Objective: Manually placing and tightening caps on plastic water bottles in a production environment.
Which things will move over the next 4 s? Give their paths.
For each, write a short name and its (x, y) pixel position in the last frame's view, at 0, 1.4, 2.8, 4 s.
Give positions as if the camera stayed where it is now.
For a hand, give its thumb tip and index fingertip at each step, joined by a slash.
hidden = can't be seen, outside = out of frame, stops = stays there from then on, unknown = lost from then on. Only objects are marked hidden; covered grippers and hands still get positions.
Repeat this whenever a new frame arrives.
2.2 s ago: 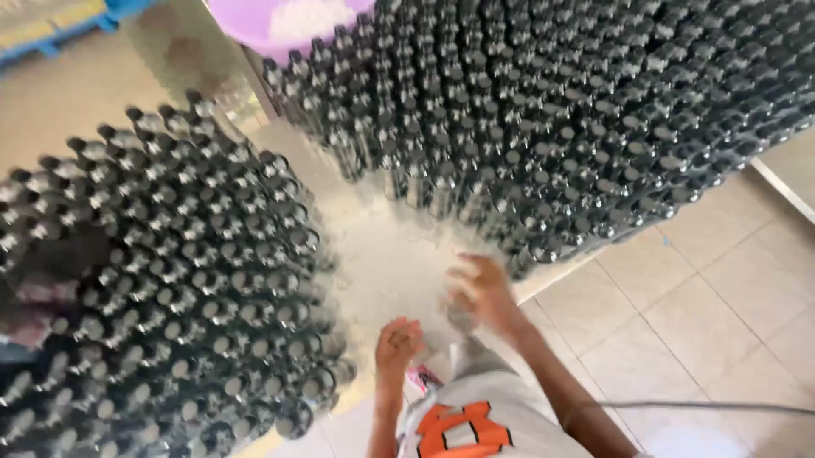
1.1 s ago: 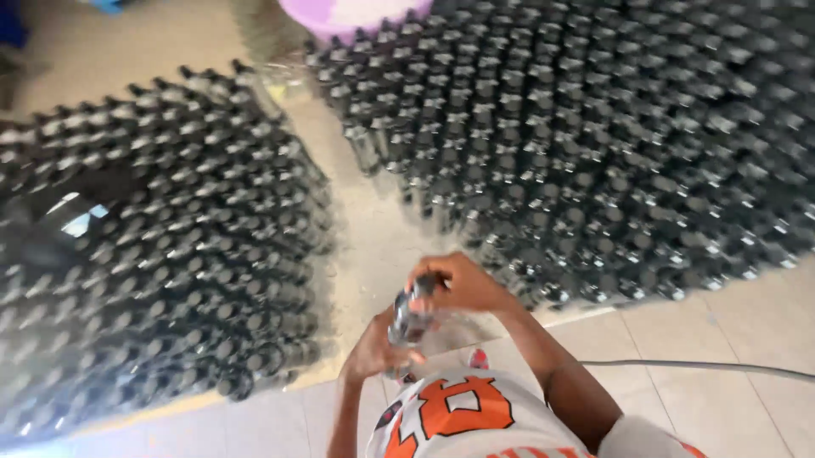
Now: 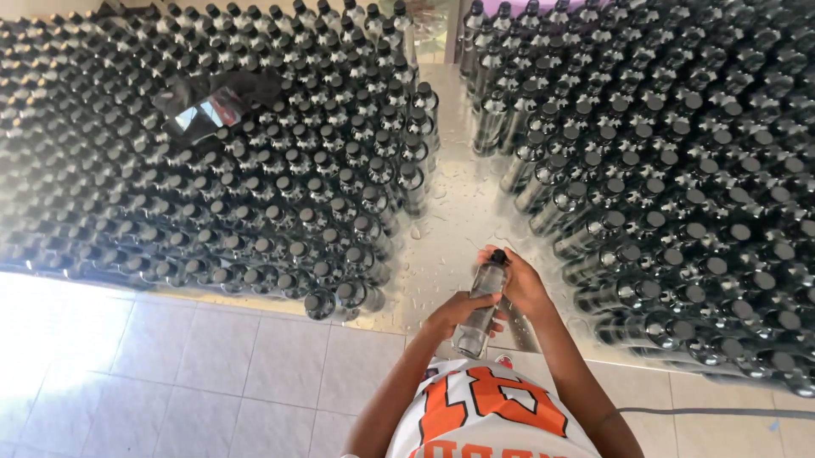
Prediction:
clear plastic water bottle with black cap: (480, 305) (482, 308) (508, 313) (505, 350)
left hand: (502, 296)/(500, 305) (491, 295)/(505, 301) (516, 299)/(534, 316) (525, 338)/(526, 354)
right hand: (504, 245)/(485, 244) (509, 243)/(490, 244) (560, 236)/(516, 234) (544, 283)/(526, 288)

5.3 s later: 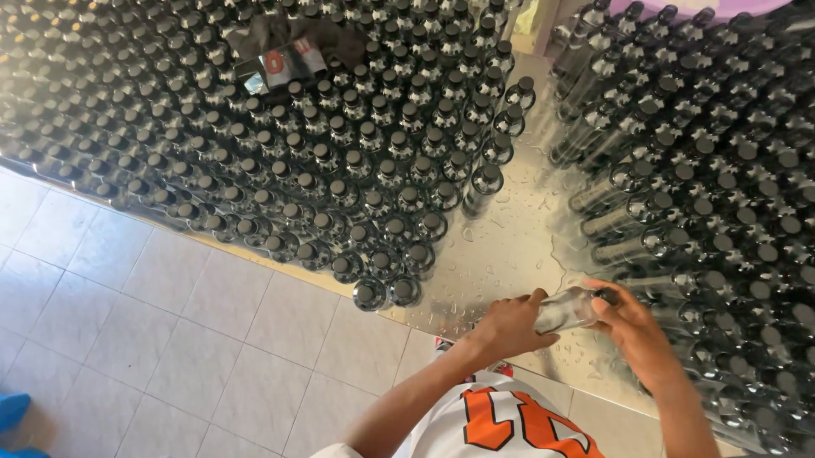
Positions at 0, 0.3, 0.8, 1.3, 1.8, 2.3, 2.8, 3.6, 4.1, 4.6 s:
clear plastic water bottle with black cap: (565, 310) (576, 309) (584, 234) (551, 40) (526, 51) (515, 43) stops
clear plastic water bottle with black cap: (628, 251) (628, 251) (628, 251) (628, 251) (628, 251) (628, 251) (628, 253) (629, 257) (595, 315) (538, 309)
left hand: (557, 338)/(545, 302) (569, 343)/(555, 300) (553, 305)/(530, 243) (515, 321)/(508, 292) (518, 316)/(519, 301) (518, 317)/(518, 303) (539, 347)/(541, 337) (537, 350)/(534, 336) (568, 353)/(594, 311) (557, 312)/(557, 309)
right hand: (594, 305)/(583, 285) (603, 300)/(591, 286) (625, 213)/(626, 200) (555, 23)/(571, 5) (517, 47)/(534, 39) (523, 52)/(538, 21) (550, 258)/(545, 243) (635, 253)/(661, 257) (631, 307)/(629, 290) (578, 251)/(549, 247)

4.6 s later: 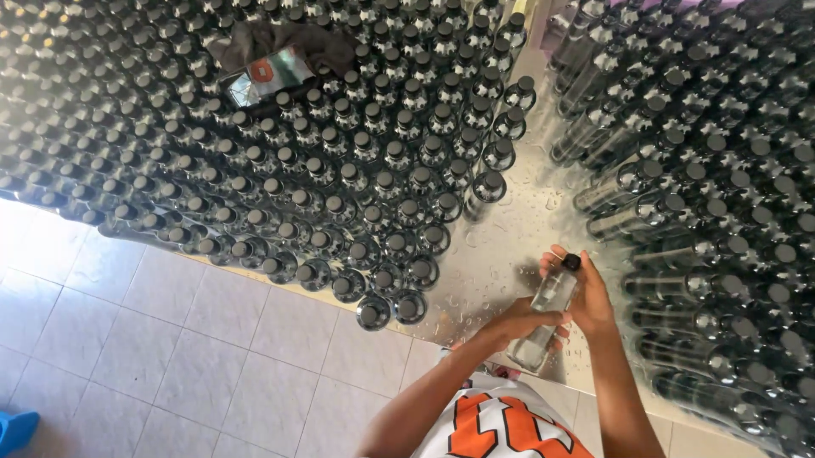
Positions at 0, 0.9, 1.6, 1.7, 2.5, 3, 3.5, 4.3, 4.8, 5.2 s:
clear plastic water bottle with black cap: (545, 313) (546, 310) (549, 320) (546, 321) (552, 325) (543, 321) (553, 326) (538, 331) (528, 336) (539, 329)
left hand: (566, 318)/(565, 313) (562, 321)/(563, 313) (557, 318)/(570, 333) (549, 320)/(579, 335) (565, 334)/(573, 339) (560, 333)/(550, 328) (558, 326)/(583, 345) (552, 333)/(568, 349) (548, 341)/(549, 347) (554, 353)/(526, 331)
right hand: (584, 251)/(553, 247) (594, 245)/(564, 242) (614, 247)/(564, 236) (610, 251)/(560, 243) (630, 262)/(579, 252) (599, 268)/(573, 270) (631, 270)/(581, 254) (613, 275)/(572, 267) (582, 276)/(569, 286) (574, 282)/(563, 289)

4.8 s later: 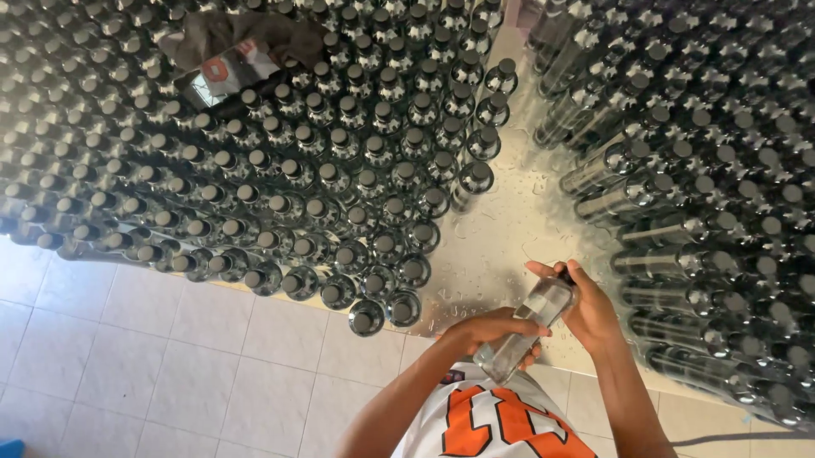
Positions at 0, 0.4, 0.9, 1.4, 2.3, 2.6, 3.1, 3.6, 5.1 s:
clear plastic water bottle with black cap: (525, 327) (534, 318) (548, 269) (600, 76) outside stops
clear plastic water bottle with black cap: hidden hidden hidden hidden hidden hidden (673, 151) (633, 197) (543, 300)
left hand: (544, 329)/(545, 335) (550, 340)/(521, 318) (539, 299)/(521, 265) (546, 270)/(506, 223) (538, 308)/(532, 290) (534, 312)/(531, 296) (540, 321)/(545, 309) (530, 328)/(536, 316) (566, 322)/(561, 292)
right hand: (573, 261)/(561, 272) (565, 267)/(555, 275) (571, 262)/(562, 253) (628, 63)/(641, 49) outside outside (784, 141)/(730, 83) (634, 190)/(642, 172) (570, 251)/(560, 247)

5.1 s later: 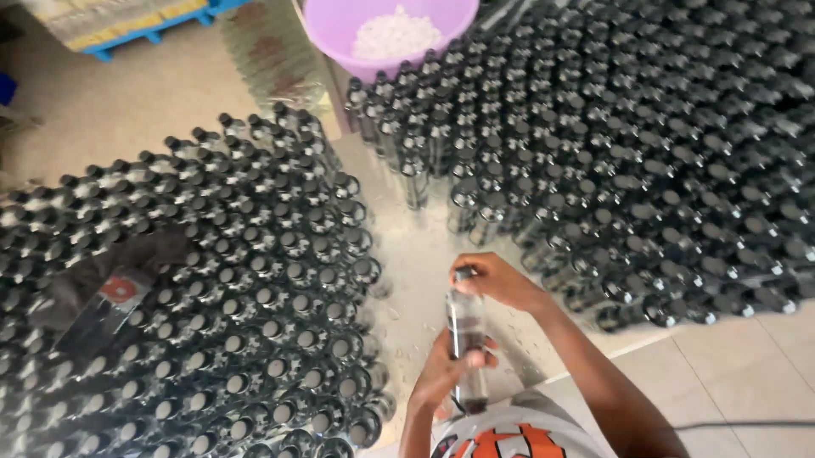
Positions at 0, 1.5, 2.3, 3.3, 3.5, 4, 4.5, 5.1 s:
clear plastic water bottle with black cap: (467, 338) (467, 356) (471, 363) (460, 331) (467, 347) (470, 365) (478, 364) (471, 368)
left hand: (483, 351)/(479, 321) (484, 347)/(476, 333) (468, 367)/(501, 351) (479, 360)/(455, 342) (485, 363)/(474, 349) (482, 364)/(490, 356) (494, 361)/(494, 354) (489, 371)/(483, 359)
right hand: (460, 287)/(453, 287) (458, 284)/(447, 294) (474, 272)/(433, 286) (469, 293)/(458, 297) (482, 285)/(466, 283) (471, 288)/(456, 298) (478, 285)/(457, 295) (471, 290)/(461, 303)

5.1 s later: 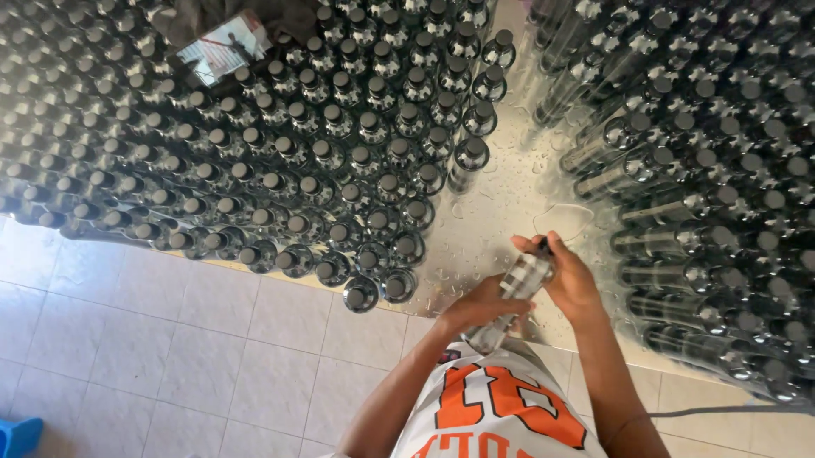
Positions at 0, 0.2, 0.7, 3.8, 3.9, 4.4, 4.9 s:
clear plastic water bottle with black cap: (511, 298) (512, 306) (516, 310) outside stops
left hand: (534, 310)/(528, 297) (533, 317)/(528, 305) (530, 302)/(547, 316) (527, 295)/(527, 281) (532, 297)/(532, 285) (539, 311)/(539, 303) (545, 317)/(542, 308)
right hand: (554, 232)/(534, 239) (554, 244)/(531, 252) (579, 245)/(553, 248) outside outside (588, 235)/(571, 211) (650, 136)/(650, 151)

